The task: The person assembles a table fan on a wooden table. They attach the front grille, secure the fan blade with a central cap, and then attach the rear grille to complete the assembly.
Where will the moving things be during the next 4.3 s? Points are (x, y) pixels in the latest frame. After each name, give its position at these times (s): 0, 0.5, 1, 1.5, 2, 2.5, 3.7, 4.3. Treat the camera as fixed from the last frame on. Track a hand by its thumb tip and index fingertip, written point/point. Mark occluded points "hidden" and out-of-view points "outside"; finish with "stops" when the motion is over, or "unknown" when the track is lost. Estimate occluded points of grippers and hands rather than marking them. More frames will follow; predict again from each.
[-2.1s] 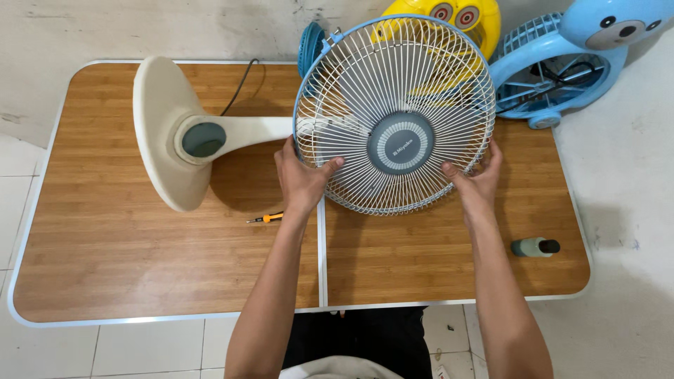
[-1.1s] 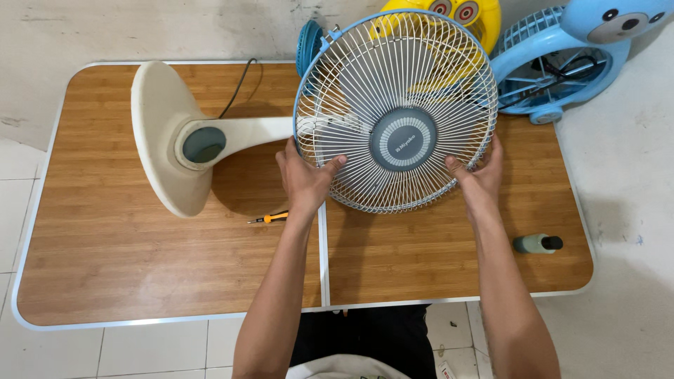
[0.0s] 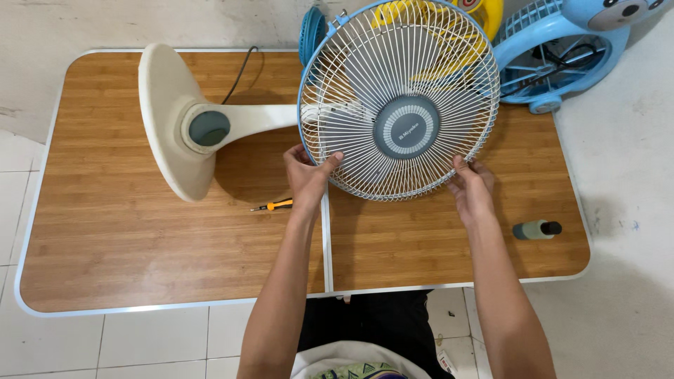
blue-rimmed front fan grille: (401, 104) (402, 106) (404, 106) (431, 105) (471, 136) (548, 169) (540, 202) (524, 185)
small green bottle with black cap: (536, 230) (536, 230) (536, 230) (536, 230) (536, 230) (536, 230) (666, 276) (618, 267)
left hand: (340, 152)/(305, 145) (342, 154)/(304, 147) (342, 150)/(306, 134) (374, 156)/(333, 122) (435, 200)/(401, 157) (504, 228)/(492, 185) (476, 227)/(484, 224) (461, 211)/(466, 209)
right hand: (457, 153)/(455, 154) (458, 153)/(458, 153) (461, 160)/(469, 152) (480, 172)/(469, 164) (545, 176)/(530, 166) (556, 235)/(586, 212) outside (635, 266)/(646, 263)

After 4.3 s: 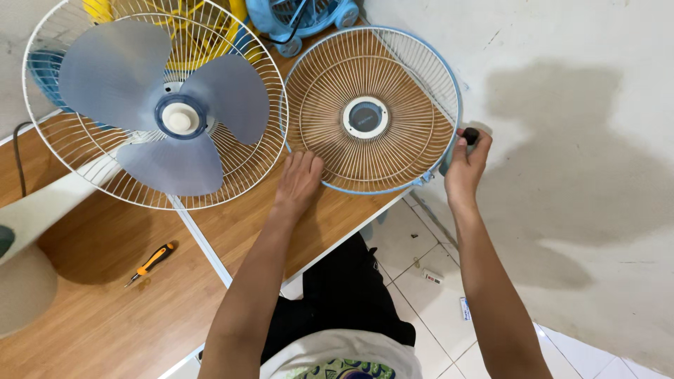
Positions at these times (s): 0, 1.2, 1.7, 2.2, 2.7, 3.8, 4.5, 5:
blue-rimmed front fan grille: (371, 112) (365, 101) (359, 95) (354, 103) stops
small green bottle with black cap: (465, 141) (465, 144) (462, 132) (447, 141) stops
left hand: (314, 172)/(316, 168) (386, 191)/(387, 165) (375, 178)/(372, 150) (232, 164)/(213, 136) (192, 169)/(135, 142) (175, 168)/(151, 153) (167, 153)/(146, 130) (175, 153)/(154, 136)
right hand: (463, 137)/(469, 129) (457, 147)/(479, 129) (457, 147)/(481, 110) (252, 139)/(243, 116) (157, 141)/(177, 120) (164, 130)/(183, 115) (160, 131)/(179, 115) (163, 132)/(178, 117)

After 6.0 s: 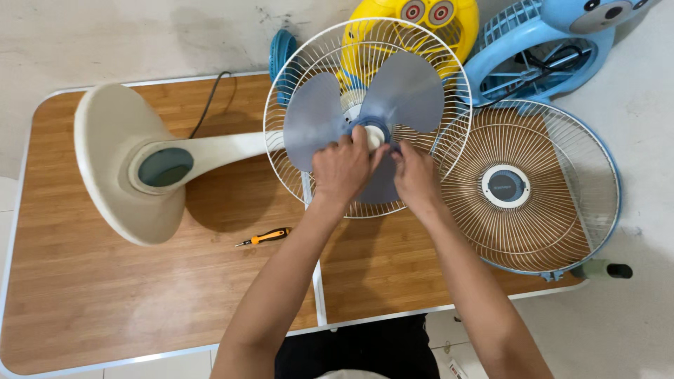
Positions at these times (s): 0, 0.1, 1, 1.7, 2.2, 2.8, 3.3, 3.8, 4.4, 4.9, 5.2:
left hand: (386, 148)/(356, 147) (385, 145)/(357, 148) (381, 157)/(365, 134) (372, 159)/(377, 131) (363, 158)/(377, 137) (355, 162)/(356, 125) (362, 162)/(351, 125) (367, 162)/(352, 124) (382, 155)/(348, 124) (363, 148)/(345, 125) (370, 149)/(347, 125)
right hand: (397, 155)/(398, 154) (398, 156)/(396, 152) (395, 144)/(399, 136) (398, 147)/(392, 132) (391, 151)/(383, 130) (396, 154)/(392, 133) (398, 154)/(392, 131) (394, 157)/(381, 130) (400, 156)/(374, 127) (393, 153)/(383, 136) (393, 160)/(374, 126)

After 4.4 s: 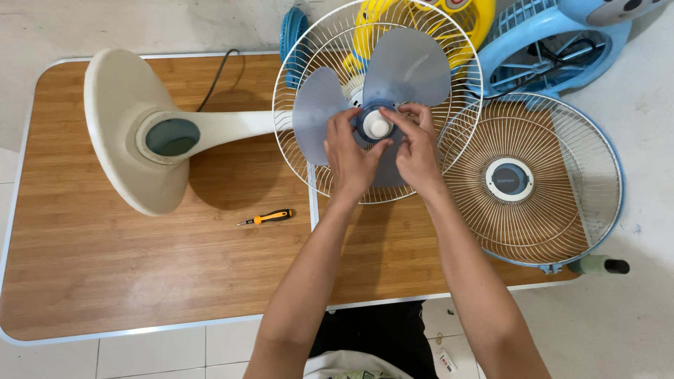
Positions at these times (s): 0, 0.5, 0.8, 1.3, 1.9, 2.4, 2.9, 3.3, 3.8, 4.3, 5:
white blade cap: (378, 124) (376, 124) (374, 125) (375, 124) (376, 125) (376, 125) (378, 126) (334, 161) (244, 202) (235, 214) (238, 212)
left hand: (389, 143)/(356, 109) (370, 135)/(353, 109) (378, 136)/(355, 109) (372, 140)/(355, 112) (364, 134)/(357, 108) (369, 134)/(356, 111) (360, 132)/(352, 108) (333, 184)/(324, 149) (254, 214)/(233, 193) (246, 222)/(226, 207) (250, 222)/(228, 202)
right hand: (408, 144)/(383, 112) (401, 141)/(392, 123) (400, 148)/(383, 111) (403, 141)/(394, 121) (403, 145)/(397, 128) (377, 144)/(386, 118) (378, 138)/(390, 118) (333, 170)/(346, 151) (264, 206)/(262, 189) (262, 229)/(257, 217) (261, 207)/(268, 196)

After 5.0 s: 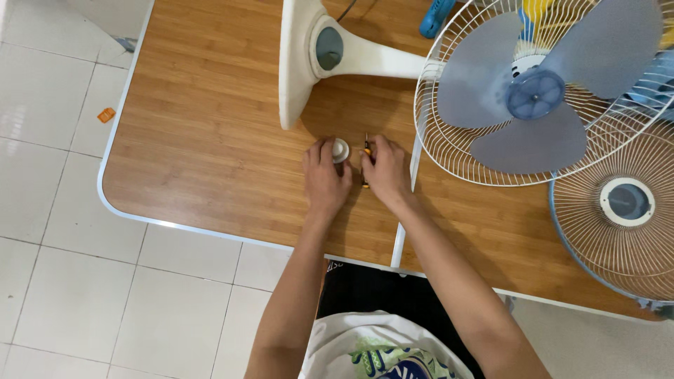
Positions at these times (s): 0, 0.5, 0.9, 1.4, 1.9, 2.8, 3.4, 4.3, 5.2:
translucent blue-grey fan blade: (535, 95) (535, 95) (535, 95) (535, 95) (522, 92) (524, 97) (530, 96) (525, 100) (510, 127)
left hand: (346, 164)/(333, 137) (349, 163)/(337, 138) (406, 148)/(407, 119) (505, 122)/(513, 74) (515, 102)/(517, 60) (523, 101)/(516, 77) (519, 119)/(527, 68) (516, 130)/(527, 66) (499, 156)/(500, 98)
right hand: (363, 152)/(371, 143) (370, 156)/(372, 146) (438, 141)/(441, 129) (540, 120)/(572, 93) (525, 102)/(539, 83) (521, 107)/(538, 92) (529, 111)/(548, 91) (563, 110)/(560, 106) (548, 145)/(549, 136)

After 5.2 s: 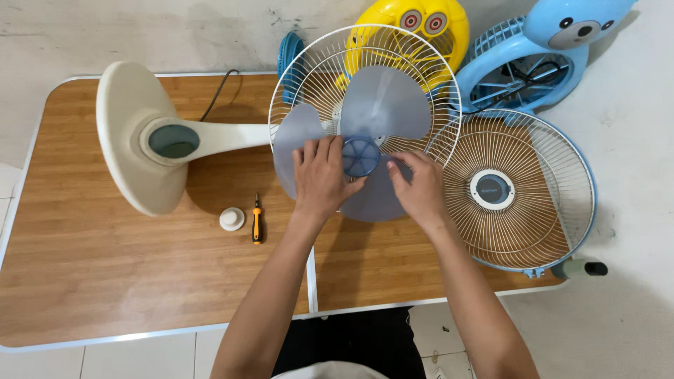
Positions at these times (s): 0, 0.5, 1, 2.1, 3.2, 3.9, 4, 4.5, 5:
white blade cap: (232, 219) (232, 219) (232, 219) (232, 219) hidden hidden hidden (239, 213) (265, 197)
translucent blue-grey fan blade: (359, 156) (326, 192) (292, 208) (287, 187) (243, 231) (204, 250) (194, 251) (182, 261) (198, 246)
left hand: (362, 180)/(340, 137) (332, 216)/(302, 166) (308, 227)/(272, 177) (302, 206)/(273, 157) (255, 255)/(231, 197) (219, 245)/(190, 210) (211, 247)/(185, 210) (200, 241)/(193, 214) (218, 225)/(214, 199)
right hand: (391, 163)/(392, 156) (349, 199)/(351, 191) (345, 200)/(348, 200) (347, 207)/(338, 191) (287, 210)/(288, 178) (263, 211)/(259, 207) (259, 204)/(250, 204) (249, 219)/(230, 205) (272, 203)/(257, 192)

